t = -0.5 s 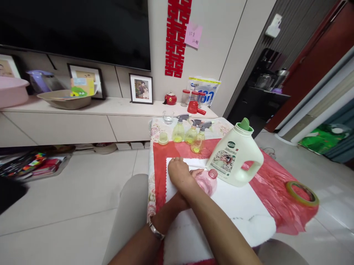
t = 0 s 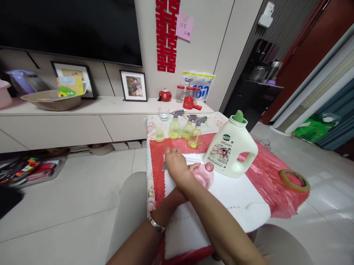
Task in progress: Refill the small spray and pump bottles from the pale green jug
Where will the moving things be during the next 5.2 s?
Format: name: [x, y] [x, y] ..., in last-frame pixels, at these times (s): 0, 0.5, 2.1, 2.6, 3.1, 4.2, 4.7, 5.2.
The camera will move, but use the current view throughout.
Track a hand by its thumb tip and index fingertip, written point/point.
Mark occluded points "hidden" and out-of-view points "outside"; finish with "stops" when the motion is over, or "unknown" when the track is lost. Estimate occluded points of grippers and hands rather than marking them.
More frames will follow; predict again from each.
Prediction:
pink translucent spray bottle: [204, 176] [202, 177] [201, 178] [200, 180] [201, 180] [204, 184] stops
grey and green trigger spray head: [165, 163] [235, 130] [213, 164] [212, 166] [209, 166] [208, 167] stops
left hand: [201, 179]/[202, 165] [208, 193]/[201, 164] [208, 193]/[201, 164] [205, 194]/[201, 163] [205, 193]/[202, 163] [207, 171]/[205, 165] stops
right hand: [163, 160]/[169, 153] [223, 140]/[233, 113] [210, 168]/[218, 148] [213, 169]/[219, 148] [209, 170]/[213, 152] [211, 170]/[205, 167] [207, 173]/[206, 162] [208, 173]/[207, 167]

